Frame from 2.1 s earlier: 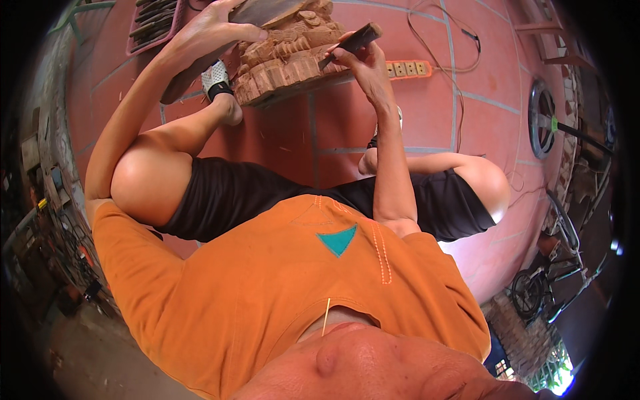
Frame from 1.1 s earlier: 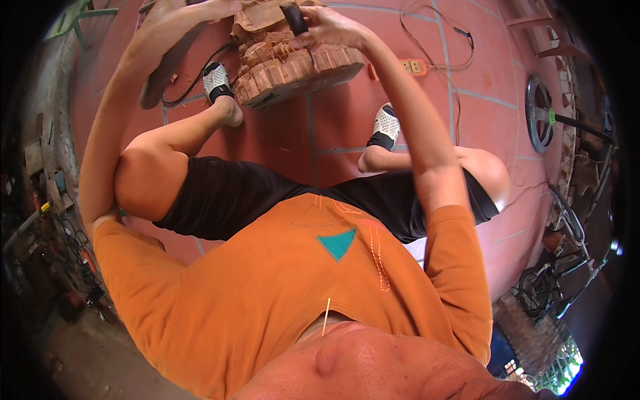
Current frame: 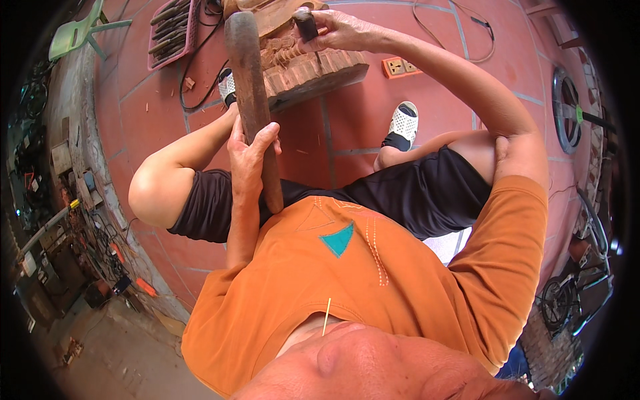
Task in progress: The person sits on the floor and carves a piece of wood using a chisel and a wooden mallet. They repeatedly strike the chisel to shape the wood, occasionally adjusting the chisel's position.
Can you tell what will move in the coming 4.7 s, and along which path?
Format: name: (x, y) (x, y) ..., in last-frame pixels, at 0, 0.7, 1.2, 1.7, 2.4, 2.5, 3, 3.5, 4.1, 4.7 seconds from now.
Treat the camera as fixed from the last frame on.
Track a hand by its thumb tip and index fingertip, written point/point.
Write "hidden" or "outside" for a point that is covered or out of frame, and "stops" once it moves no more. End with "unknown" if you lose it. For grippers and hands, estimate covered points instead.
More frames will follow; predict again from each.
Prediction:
long wooden mallet: (254, 104) (227, 45) (268, 33) (272, 22) (284, 17) (280, 29) (284, 26) (246, 11) (264, 24) (284, 35)
dark-handled chisel: (309, 32) (325, 30) (323, 37) (324, 36) (324, 36) (317, 41) (322, 39) (311, 35) (325, 41) (325, 44)
left hand: (274, 123)/(267, 113) (246, 69)/(235, 21) (275, 55)/(281, 3) (286, 43)/outside (289, 40)/outside (275, 48)/(298, 1) (284, 52)/outside (272, 30)/outside (292, 47)/outside (290, 58)/outside
right hand: (299, 48)/(296, 40) (314, 40)/(309, 32) (315, 45)/(312, 35) (315, 46)/(310, 35) (315, 47)/(310, 34) (312, 50)/(308, 36) (315, 44)/(312, 35) (302, 46)/(304, 32) (321, 52)/(316, 41) (318, 53)/(316, 39)

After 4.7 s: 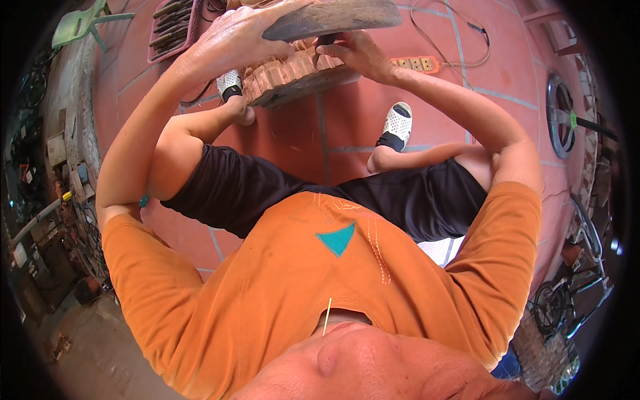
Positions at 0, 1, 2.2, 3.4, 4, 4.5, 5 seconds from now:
long wooden mallet: (286, 27) (287, 32) (274, 27) (224, 35) (229, 103) (238, 102) (252, 93)
dark-handled chisel: (324, 41) (328, 46) (333, 45) (328, 29) (286, 37) (283, 41) (277, 50)
left hand: (291, 48)/outside (290, 53)/(305, 1) (295, 53)/outside (244, 49)/outside (252, 120)/(246, 104) (259, 118)/(253, 105) (266, 105)/(258, 99)
right hand: (317, 49)/(316, 36) (322, 54)/(320, 40) (328, 54)/(325, 43) (321, 40)/(315, 27) (287, 54)/(286, 31) (285, 55)/(274, 29) (284, 59)/(266, 38)

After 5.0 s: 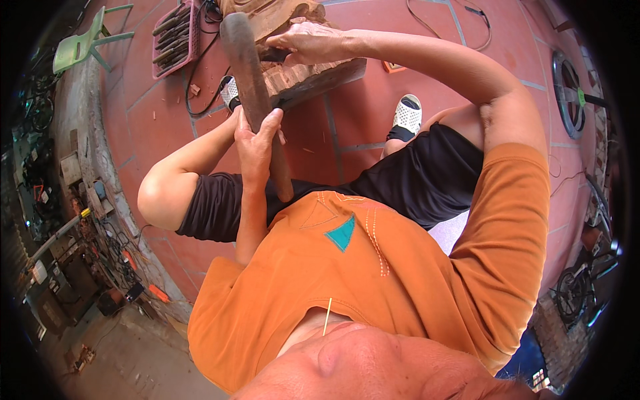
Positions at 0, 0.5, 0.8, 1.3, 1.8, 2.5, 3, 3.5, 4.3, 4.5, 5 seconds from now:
long wooden mallet: (256, 100) (253, 102) (234, 106) (235, 104) (231, 107) (244, 111) (246, 110) (247, 99) (252, 91) (253, 98) (248, 99)
dark-handled chisel: (277, 55) (275, 56) (295, 30) (283, 52) (279, 54) (278, 73) (286, 37) (283, 44) (281, 52) (286, 45) (308, 26)
left hand: (271, 111)/(263, 105) (272, 110)/(265, 108) (255, 112)/(250, 111) (265, 113)/(253, 102) (264, 109)/(253, 105) (260, 114)/(257, 116) (263, 114)/(260, 106) (268, 110)/(261, 107) (269, 101)/(255, 94) (271, 107)/(264, 102) (266, 106)/(262, 103)
right hand: (285, 63)/(265, 44) (286, 64)/(267, 46) (291, 49)/(287, 28) (287, 63)/(269, 40) (287, 68)/(273, 46) (294, 77)/(280, 64) (283, 52)/(279, 32) (289, 61)/(284, 43) (288, 65)/(276, 49) (288, 60)/(273, 44) (302, 41)/(300, 28)

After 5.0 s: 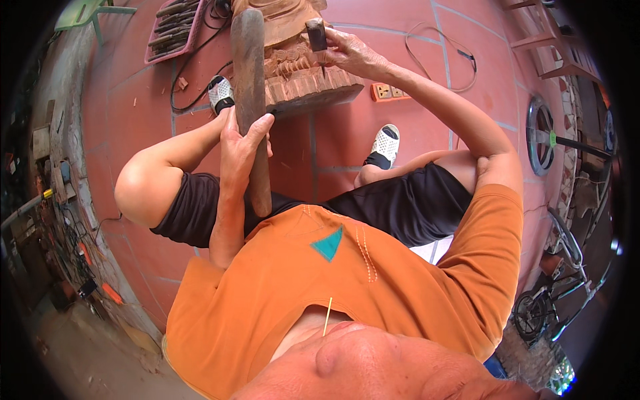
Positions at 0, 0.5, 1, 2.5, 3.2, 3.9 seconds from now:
long wooden mallet: (251, 104) (256, 106) (258, 108) (259, 114) (255, 112) (255, 111)
dark-handled chisel: (319, 44) (303, 63) (296, 71) (319, 54) (315, 63) (308, 65)
left hand: (269, 114)/(263, 110) (277, 119)/(266, 114) (279, 124)/(265, 114) (280, 128)/(268, 116) (276, 120)/(266, 110) (277, 123)/(265, 111)
right hand: (310, 57)/(311, 44) (305, 74)/(299, 58) (303, 79)/(285, 56) (307, 63)/(305, 56) (315, 72)/(312, 54) (318, 81)/(314, 68)

